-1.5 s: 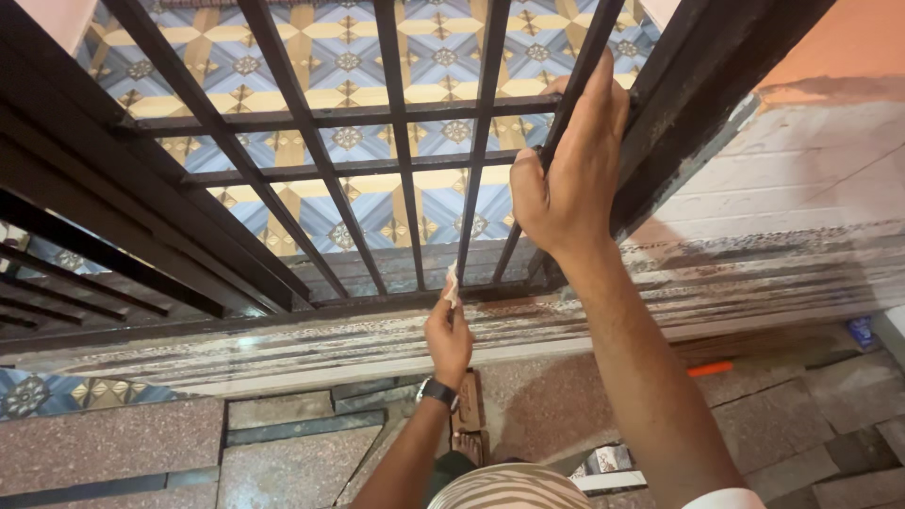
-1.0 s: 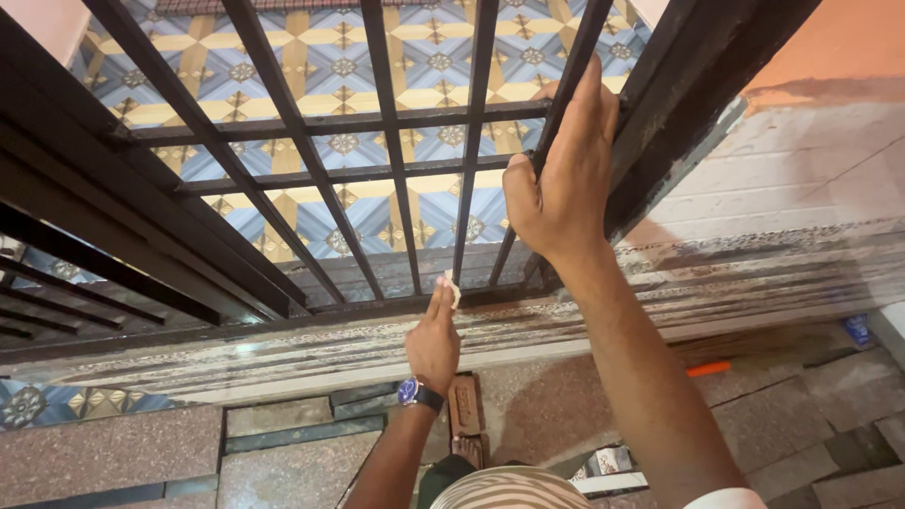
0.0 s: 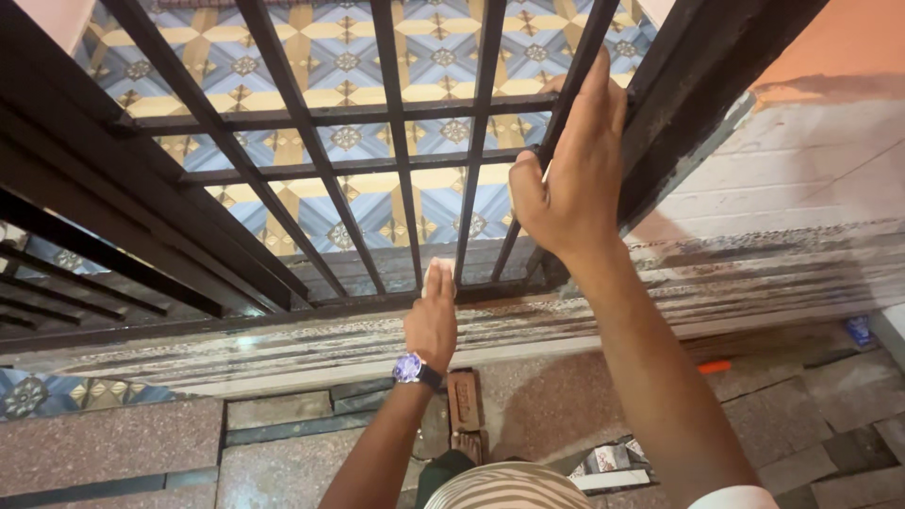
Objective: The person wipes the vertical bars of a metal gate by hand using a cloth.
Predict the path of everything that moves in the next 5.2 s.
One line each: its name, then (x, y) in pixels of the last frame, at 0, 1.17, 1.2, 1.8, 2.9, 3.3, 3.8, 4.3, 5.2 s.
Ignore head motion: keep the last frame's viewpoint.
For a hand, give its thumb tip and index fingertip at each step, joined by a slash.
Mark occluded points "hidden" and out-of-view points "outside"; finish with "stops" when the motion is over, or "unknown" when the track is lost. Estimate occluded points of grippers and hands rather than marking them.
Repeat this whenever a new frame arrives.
small off-white cloth: (443, 274) (439, 276) (440, 272) (440, 272) (437, 278) (440, 274) (451, 178) (455, 165) (439, 155)
left hand: (437, 302)/(441, 266) (440, 299)/(444, 260) (440, 300)/(444, 262) (436, 303)/(443, 259) (431, 312)/(439, 269) (432, 306)/(434, 276) (419, 219)/(435, 171) (442, 208)/(452, 143) (439, 188)/(442, 130)

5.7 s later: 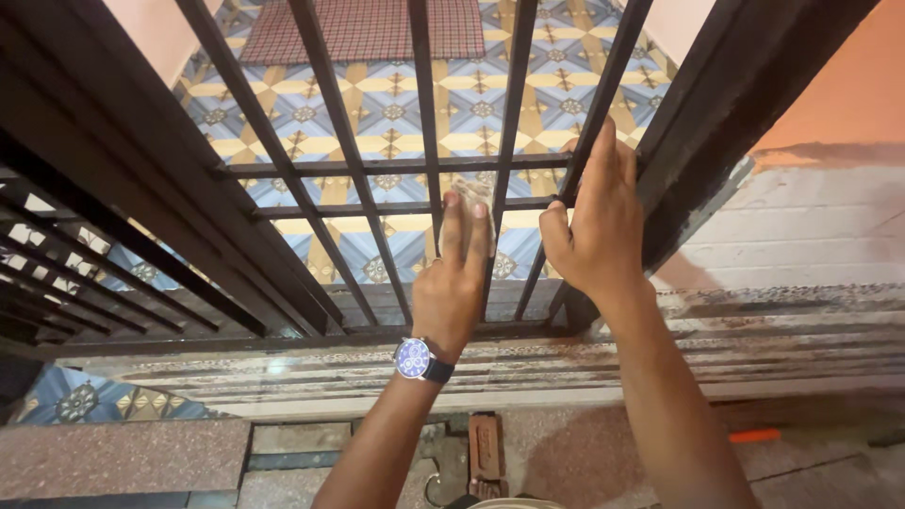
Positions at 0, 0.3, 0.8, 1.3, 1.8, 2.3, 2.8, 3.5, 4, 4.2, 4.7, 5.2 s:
small off-white cloth: (471, 208) (453, 241) (471, 159) (471, 158) (463, 175) (465, 157) (459, 169) (473, 319) (422, 346) (428, 351) (469, 366) (460, 336)
left hand: (454, 260)/(475, 205) (451, 280)/(473, 212) (477, 197)/(483, 129) (469, 217)/(484, 143) (474, 227)/(485, 150) (475, 199)/(482, 142) (478, 209)/(485, 146) (460, 328)/(458, 285) (414, 356)/(425, 339) (412, 354)/(425, 345) (419, 378)/(409, 368) (383, 290)/(388, 300)
right hand: (559, 203)/(605, 109) (555, 199)/(607, 108) (557, 208)/(610, 115) (561, 204)/(613, 113) (558, 215)/(607, 115) (557, 213)/(609, 123) (559, 210)/(607, 123) (557, 209)/(615, 122) (561, 227)/(626, 124) (533, 286)/(586, 234) (468, 376)/(469, 368) (458, 339)/(460, 320)

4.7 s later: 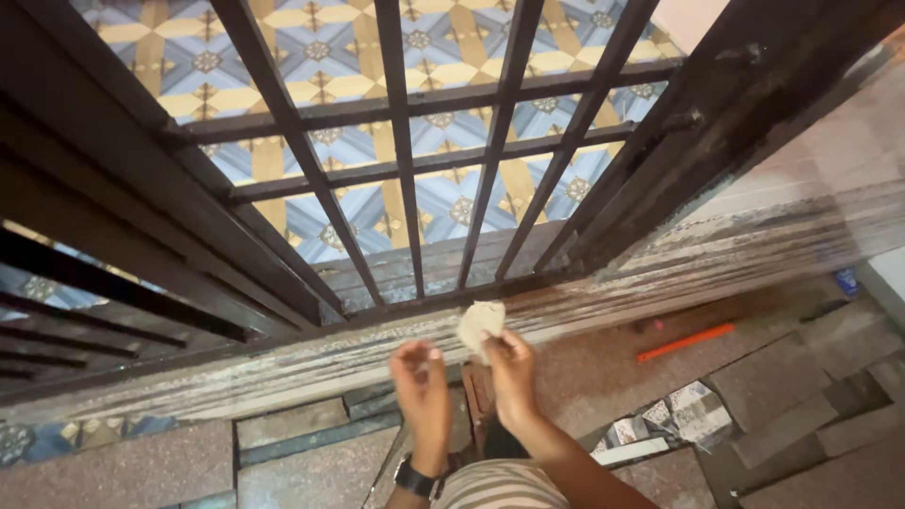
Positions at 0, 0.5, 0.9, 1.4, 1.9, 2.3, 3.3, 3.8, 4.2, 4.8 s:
small off-white cloth: (481, 325) (473, 296) (466, 289) (471, 280) (467, 280) (475, 279) (481, 259) (471, 265) (474, 265) (486, 233)
left hand: (435, 348)/(421, 340) (382, 261)/(388, 271) stops
right hand: (484, 336)/(481, 327) (471, 300)/(471, 280) (466, 303)/(471, 270) (472, 300)/(475, 265) (468, 297)/(472, 268) (473, 300)/(480, 263) (480, 277)/(487, 233) (469, 276)/(476, 247) (473, 268)/(477, 237) (481, 251)/(493, 202)

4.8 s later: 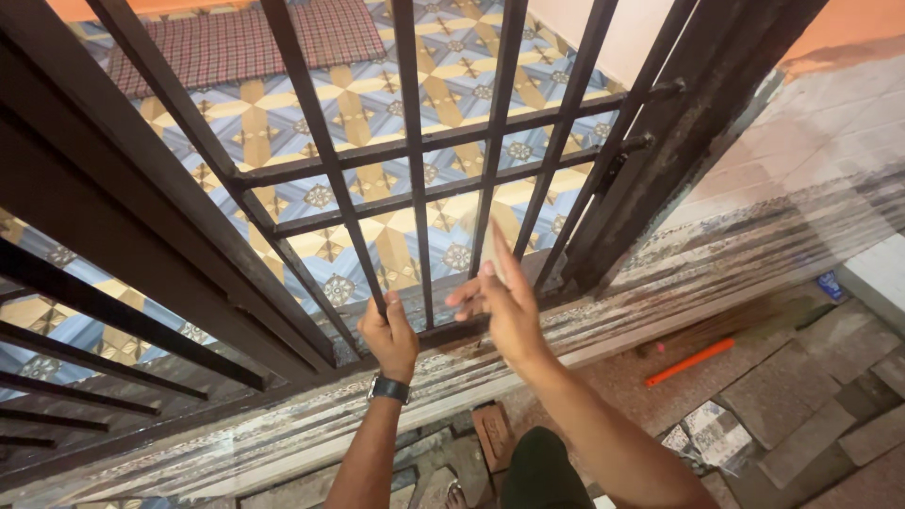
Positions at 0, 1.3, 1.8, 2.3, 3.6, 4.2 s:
small off-white cloth: (492, 250) (496, 228) (538, 205) (501, 178) (497, 186) (509, 139)
left hand: (391, 293)/(397, 303) (389, 292)/(395, 305) (390, 292)/(396, 305) (388, 293)/(395, 305) (409, 283)/(385, 270) (416, 214)/(394, 189)
right hand: (490, 266)/(493, 224) (494, 241)/(492, 198) (569, 232)/(554, 182) (500, 185)/(496, 140) (504, 210)/(497, 161) (505, 166)/(519, 100)

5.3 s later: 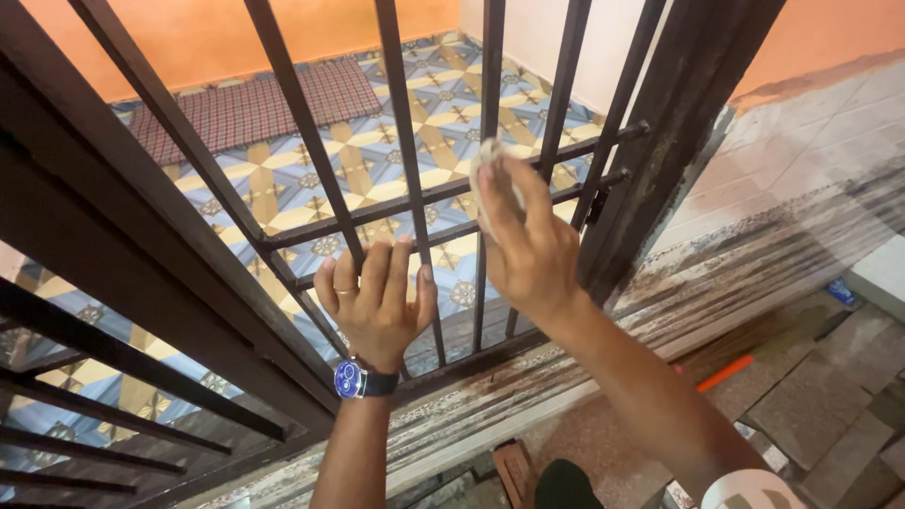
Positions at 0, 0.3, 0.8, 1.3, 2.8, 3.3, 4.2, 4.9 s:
small off-white cloth: (488, 181) (489, 167) (489, 162) (483, 197) (493, 206) (488, 218) (508, 249) (499, 296)
left hand: (419, 264)/(403, 238) (415, 264)/(402, 238) (398, 264)/(403, 234) stops
right hand: (483, 200)/(482, 164) (480, 179)/(474, 154) (488, 181)/(472, 141) (465, 193)/(465, 165) (480, 216)/(482, 204) (490, 235)/(474, 203) (491, 252)/(503, 237) (482, 290)/(492, 274)

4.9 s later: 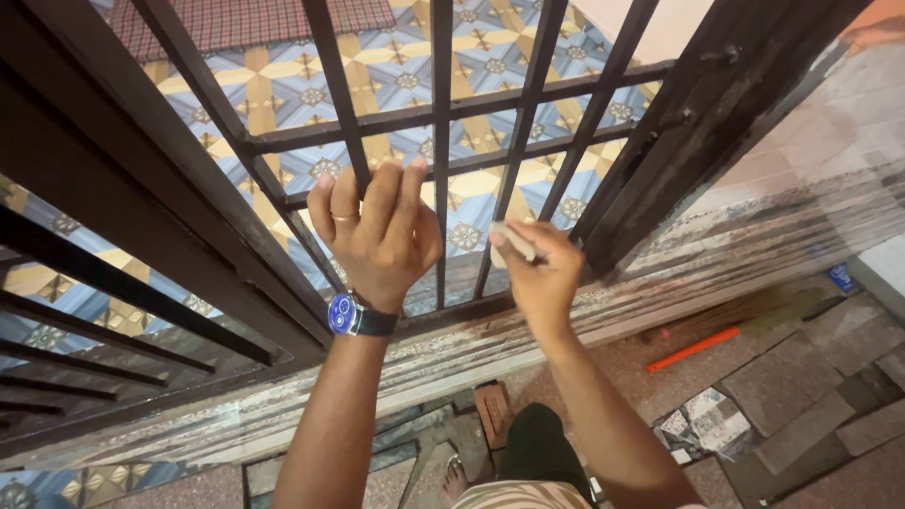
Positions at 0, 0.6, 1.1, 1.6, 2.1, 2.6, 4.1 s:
small off-white cloth: (511, 243) (508, 246) (502, 265) (486, 304) (476, 329) (465, 303) (473, 290)
left hand: (406, 199)/(416, 163) (410, 200)/(416, 160) (411, 200)/(417, 161) (406, 197)/(412, 161) (446, 318)/(432, 300) (464, 326)/(460, 310) (486, 299)/(465, 274)
right hand: (493, 235)/(505, 219) (492, 244)/(503, 228) (488, 259)/(494, 241) (472, 300)/(473, 289) (491, 334)/(485, 318) (539, 297)/(550, 268) (501, 291)/(491, 285)

